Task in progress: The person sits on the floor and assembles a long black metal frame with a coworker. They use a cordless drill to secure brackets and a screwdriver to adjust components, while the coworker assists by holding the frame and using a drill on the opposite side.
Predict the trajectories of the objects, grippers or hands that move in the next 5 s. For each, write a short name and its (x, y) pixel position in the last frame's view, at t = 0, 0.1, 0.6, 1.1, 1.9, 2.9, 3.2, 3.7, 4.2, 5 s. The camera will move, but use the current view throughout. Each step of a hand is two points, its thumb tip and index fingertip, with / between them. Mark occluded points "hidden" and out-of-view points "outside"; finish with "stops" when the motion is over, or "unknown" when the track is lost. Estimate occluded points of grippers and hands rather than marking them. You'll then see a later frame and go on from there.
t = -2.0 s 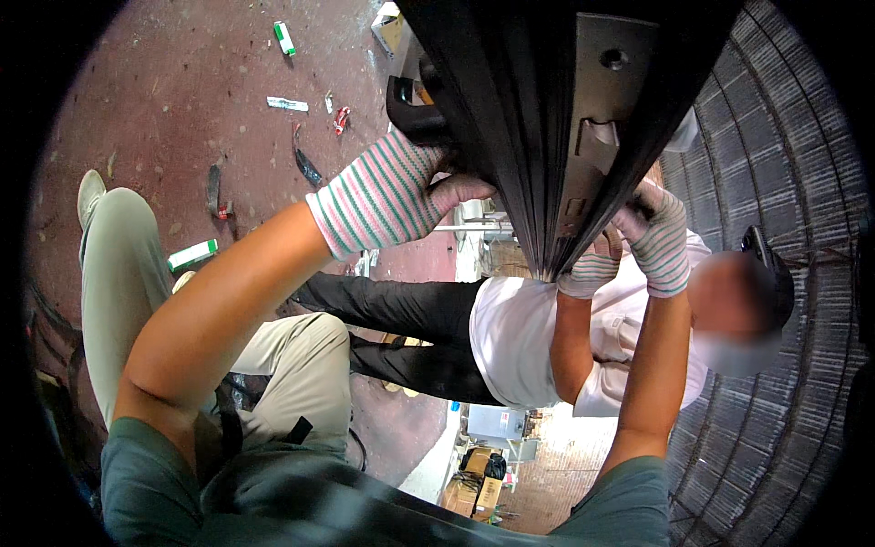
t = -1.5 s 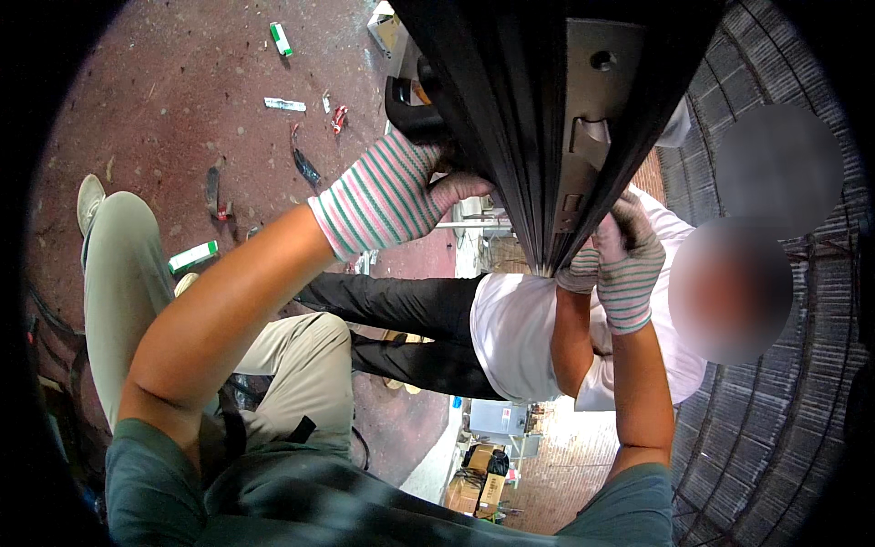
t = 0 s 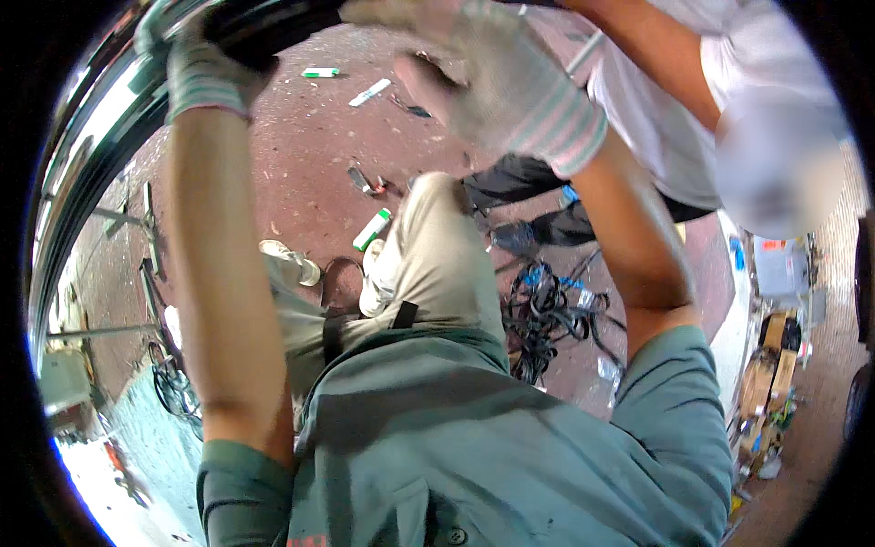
cordless drill: hidden (494, 260) (472, 261) (495, 259) outside hidden hidden hidden hidden hidden
black lever handle with backplate: (232, 41) (225, 47) (283, 2) (258, 59) (219, 98) (242, 82) (252, 84) (255, 68) (247, 32) (226, 42)
left hand: outside (216, 10)/outside outside (216, 9)/(237, 15) (240, 9)/(259, 25) outside/(264, 25) (280, 31)/(280, 47) (286, 49)/(294, 34) (276, 42)/(299, 38) (260, 56)/(285, 45)
right hand: (420, 65)/(379, 20) (488, 139)/(471, 111) (454, 264)/(467, 252) (493, 276)/(510, 259) (535, 15)/outside outside unknown

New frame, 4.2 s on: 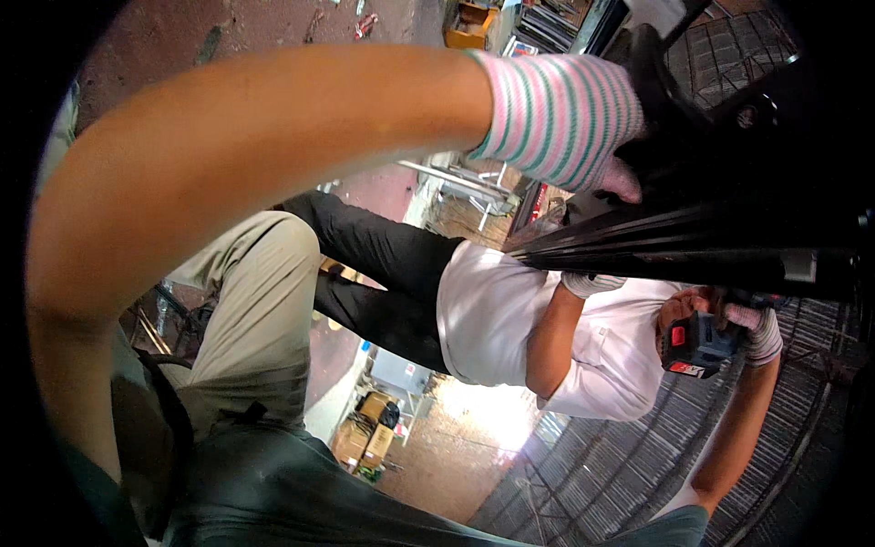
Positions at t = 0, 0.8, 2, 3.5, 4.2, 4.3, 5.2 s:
black lever handle with backplate: (673, 116) (690, 87) (698, 110) (696, 108) (684, 109) (689, 112) (696, 106)
left hand: (643, 206)/(602, 141) (648, 189)/(608, 129) (639, 179)/(604, 127) (645, 200)/(633, 126) (638, 198)/(622, 141) (639, 196)/(630, 141) (627, 194)/(626, 125)
right hand: (730, 310)/(724, 302) (722, 311)/(713, 303) (718, 307)/(714, 300) (717, 310)/(713, 298) (712, 313)/(710, 297) (713, 309)/(712, 295) (712, 316)/(708, 299)

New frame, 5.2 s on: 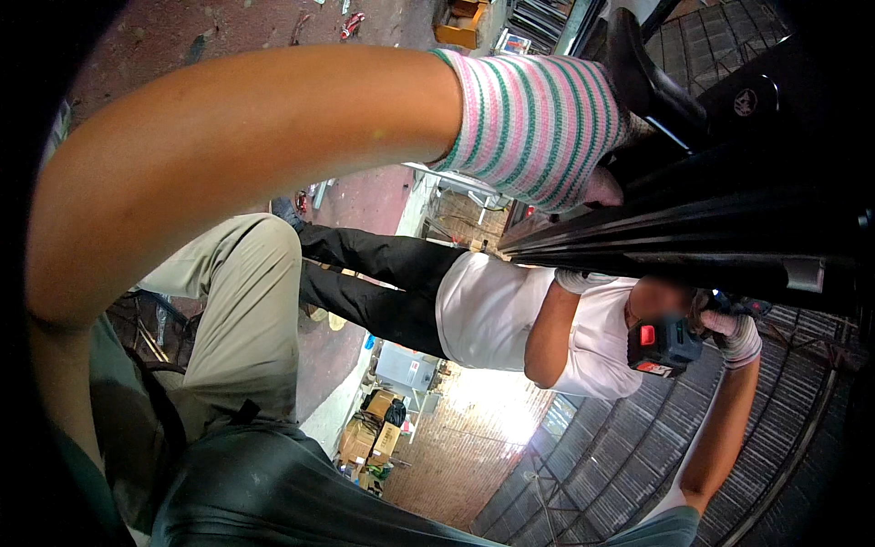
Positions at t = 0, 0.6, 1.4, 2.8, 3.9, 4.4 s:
cordless drill: (694, 327) (702, 319) (700, 310) (697, 314) (682, 347) (671, 347)
black lever handle with backplate: (673, 107) (628, 93) (539, 56) (669, 95) (687, 94) (676, 84)
left hand: (599, 202)/(600, 130) (593, 204)/(601, 155) (586, 194)/(600, 161) (596, 183)/(595, 124) (587, 229)/(590, 178) (586, 239)/(587, 190)

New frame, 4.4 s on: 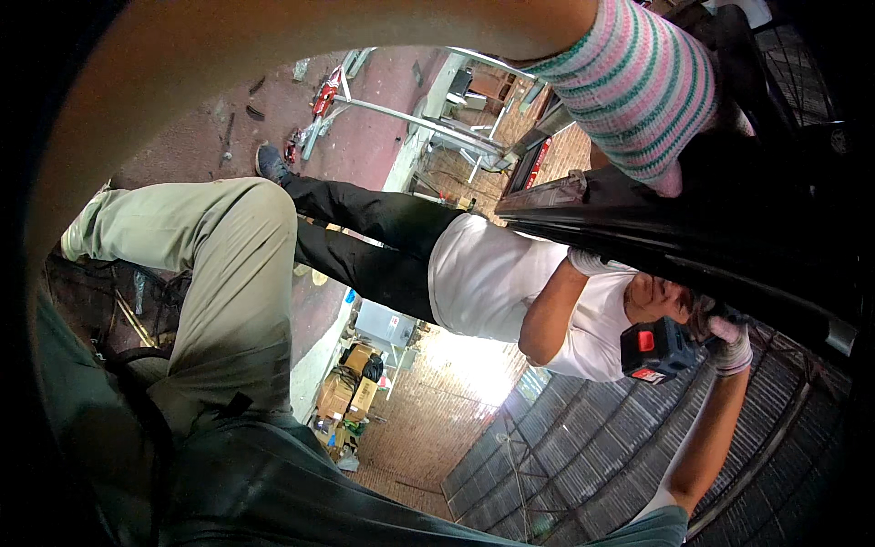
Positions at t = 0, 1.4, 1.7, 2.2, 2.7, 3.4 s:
black lever handle with backplate: (759, 103) (744, 131) (724, 116) (692, 128) (703, 132) (695, 133)
left hand: (639, 235)/(641, 179) (654, 197)/(657, 153) (634, 179)/(675, 156) (604, 173)/(673, 157) (652, 184)/(683, 158) (656, 216)/(660, 158)
right hand: (714, 318)/(706, 310) (700, 332)/(683, 290) (700, 326)/(688, 283) (695, 326)/(688, 283) (687, 325)/(688, 281) (703, 324)/(697, 296)

